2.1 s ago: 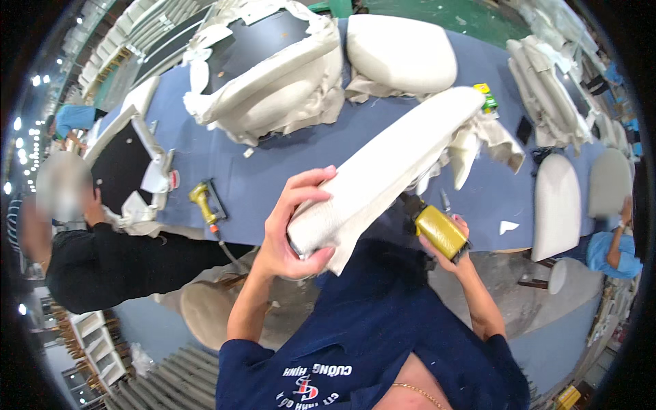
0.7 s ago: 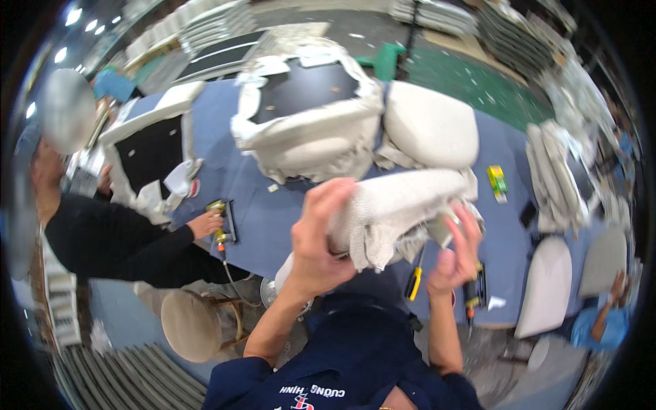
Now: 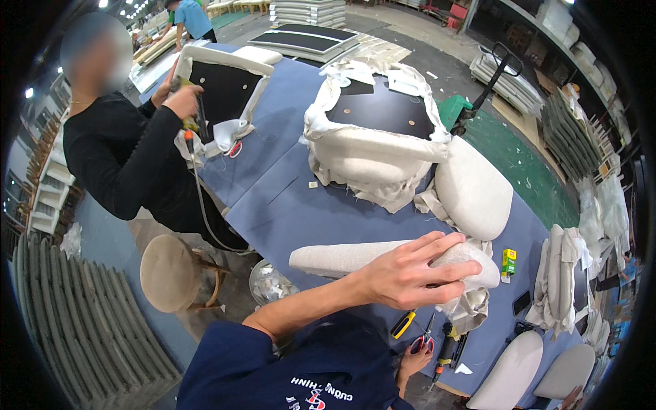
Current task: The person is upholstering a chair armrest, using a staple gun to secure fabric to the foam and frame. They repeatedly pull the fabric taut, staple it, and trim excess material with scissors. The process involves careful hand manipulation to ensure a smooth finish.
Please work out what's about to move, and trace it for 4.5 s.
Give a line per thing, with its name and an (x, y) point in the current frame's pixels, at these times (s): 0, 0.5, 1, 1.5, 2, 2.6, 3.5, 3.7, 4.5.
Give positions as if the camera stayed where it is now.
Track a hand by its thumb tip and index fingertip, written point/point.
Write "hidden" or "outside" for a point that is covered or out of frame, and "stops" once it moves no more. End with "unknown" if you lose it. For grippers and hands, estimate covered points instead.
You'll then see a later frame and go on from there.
beige upholstered chair cushion with black backing: (384, 261) (461, 262) (456, 258) (445, 259) (453, 257) (460, 255) (474, 262) (473, 263) (456, 273)
red and white handled scissors: (423, 339) (441, 353) (462, 330) (429, 315) (437, 298) (452, 294) (455, 297) (459, 295) (440, 358)
left hand: (446, 295)/(450, 283) (439, 258)/(438, 249) (407, 230)/(397, 232) (415, 249)/(398, 253) (423, 249)/(408, 252) (446, 251)/(429, 255) (455, 261)/(445, 261) (459, 259)/(446, 259) (451, 263)/(442, 259)
right hand: (411, 349)/(427, 345) (447, 359)/(445, 350) (444, 343)/(442, 328) (430, 326)/(408, 318) (428, 308)/(417, 299) (441, 310)/(443, 310) (439, 308)/(447, 308) (449, 310)/(447, 306) (438, 345)/(434, 350)

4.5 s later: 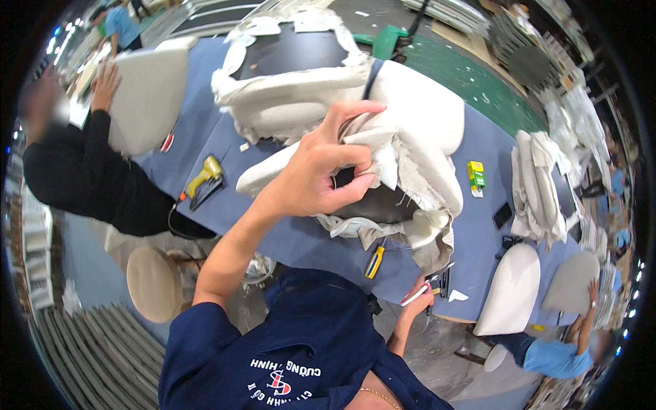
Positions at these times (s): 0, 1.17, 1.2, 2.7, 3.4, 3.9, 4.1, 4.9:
beige upholstered chair cushion with black backing: (374, 190) (419, 201) (420, 200) (311, 217) (384, 202) (370, 202) (366, 200) (418, 229)
red and white handled scissors: (425, 287) (405, 267) stops
left hand: (365, 180)/(350, 178) (374, 180)/(357, 172) (374, 180)/(358, 172) (227, 224)/(203, 197) (375, 217)/(368, 188) (334, 214)/(323, 164) (323, 216)/(319, 165) (475, 203)/(446, 220)
right hand: (419, 274)/(418, 280) (358, 234)/(367, 236) (368, 241)/(375, 243) (395, 225)/(408, 160) (402, 215)/(436, 184) (384, 211)/(419, 174) (382, 215)/(421, 176) (425, 238)/(429, 241)

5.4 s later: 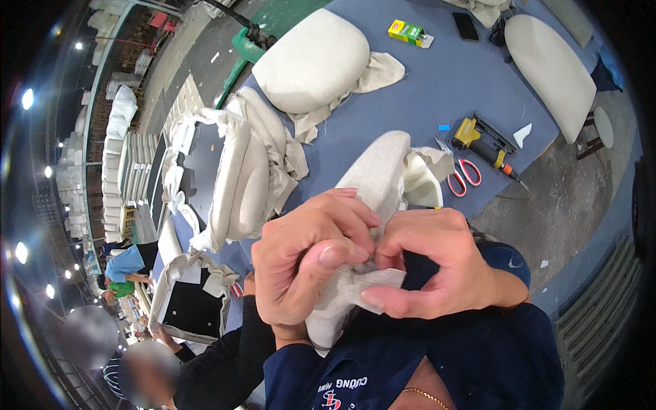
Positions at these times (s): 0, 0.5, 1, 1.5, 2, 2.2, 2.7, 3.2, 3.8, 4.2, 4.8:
beige upholstered chair cushion with black backing: (364, 210) (364, 244) (362, 250) (341, 253) (342, 256) (343, 251) (341, 246) (348, 247) (282, 268) (253, 214) (237, 201)
left hand: (346, 254)/(358, 253) (332, 329)/(354, 307) (363, 329)/(364, 320) (339, 316)/(326, 313) (331, 318)/(319, 312) (337, 319)/(324, 314) (337, 303)/(328, 302) (336, 307)/(330, 307) (216, 208)/(215, 205) (215, 167)/(214, 166) (223, 181)/(215, 173)
right hand: (368, 296)/(388, 267) (372, 323)/(396, 320) (374, 324)/(396, 318) (353, 322)/(368, 301) (349, 320)/(375, 313) (345, 313)/(371, 309) (356, 302)/(356, 281) (360, 319)/(365, 299) (236, 222)/(234, 209) (226, 175)/(238, 170) (230, 178)/(242, 172)

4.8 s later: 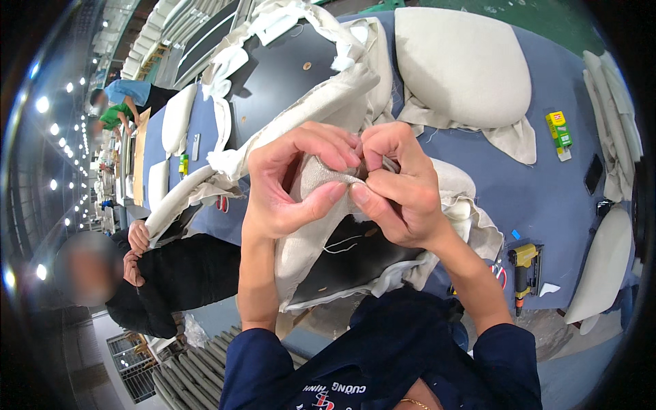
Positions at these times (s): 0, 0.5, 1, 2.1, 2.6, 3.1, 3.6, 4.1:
beige upholstered chair cushion with black backing: (348, 241) (355, 326) (361, 308) (340, 300) (355, 277) (401, 266) (409, 267) (420, 283)
yellow pneumatic staple gun: (526, 269) (526, 269) (526, 269) (526, 269) (526, 269) (524, 239) (551, 268) (563, 303)
left hand: (344, 191)/(337, 167) (373, 281)/(375, 268) (378, 256)/(376, 230) (359, 210)/(355, 192) (380, 155)/(366, 134) (526, 201)/(536, 177) (548, 217)/(563, 179) (539, 202)/(552, 184)
right hand: (352, 189)/(373, 190) (384, 274)/(402, 270) (390, 237)/(405, 237) (372, 190)/(381, 191) (483, 191)/(474, 179) (514, 245)/(531, 236) (544, 255)/(548, 249) (539, 278)/(549, 257)

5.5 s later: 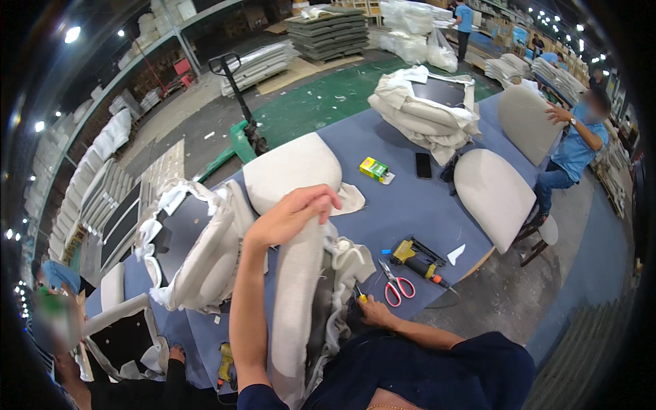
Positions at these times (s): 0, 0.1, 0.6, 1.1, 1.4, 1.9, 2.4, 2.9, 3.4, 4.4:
beige upholstered chair cushion with black backing: (305, 297) (314, 301) (308, 302) (318, 316) (323, 312) (351, 318) (317, 324) (277, 369) (258, 355) (262, 329)
yellow and blue handled screwdriver: (363, 298) (363, 298) (410, 295) (414, 250) (392, 251) (419, 243) (410, 235) (398, 294) (399, 296) (333, 262)
left hand: (330, 199)/(337, 208) (342, 210)/(346, 213) (319, 205)/(335, 216) (329, 212)/(359, 225) (336, 210)/(358, 233) (372, 212)/(385, 221) (337, 251)/(329, 240) (273, 279)/(259, 267) (256, 272)/(250, 266) (251, 294)/(220, 259)
right hand: (361, 320)/(358, 301) (363, 318)/(358, 300) (409, 295)/(405, 280) (451, 242)/(445, 231) (434, 249)/(427, 232) (464, 227)/(452, 216) (431, 217)/(421, 212) (396, 286)/(399, 285) (396, 290)/(400, 289) (341, 273)/(345, 243)

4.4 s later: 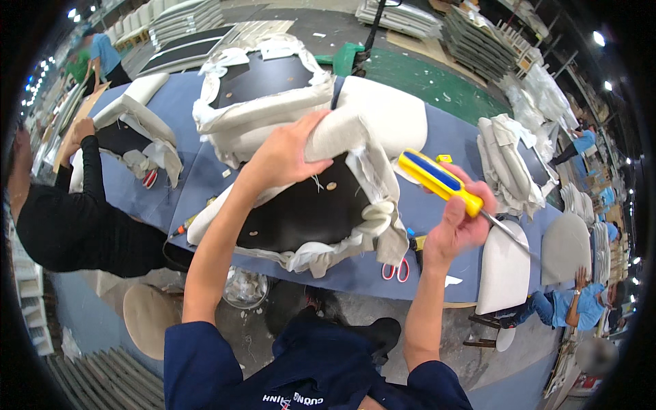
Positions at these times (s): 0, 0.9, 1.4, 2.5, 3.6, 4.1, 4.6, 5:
beige upholstered chair cushion with black backing: (308, 200) (336, 216) (324, 219) (297, 238) (320, 210) (321, 212) (327, 198) (332, 207)
yellow pneumatic staple gun: (417, 246) (417, 246) (417, 246) (417, 246) (429, 253) (408, 271) (441, 219) (454, 212)
yellow and blue handled screwdriver: (449, 187) (492, 168) (463, 218) hidden (396, 229) (396, 229) hidden hidden
left hand: (326, 163)/(330, 111) (334, 229)/(316, 191) (265, 261)/(238, 229) (275, 257)/(267, 208) (424, 138)/(412, 144) (415, 136)/(401, 140) (417, 141)/(408, 145) (411, 161)/(416, 142)
right hand: (459, 197)/(468, 181) (506, 158)/(505, 140) (471, 209)/(464, 216) (413, 201)/(431, 188) (425, 262)/(433, 243) (404, 266)/(408, 261) (400, 220)/(408, 215) (411, 210)/(412, 205)

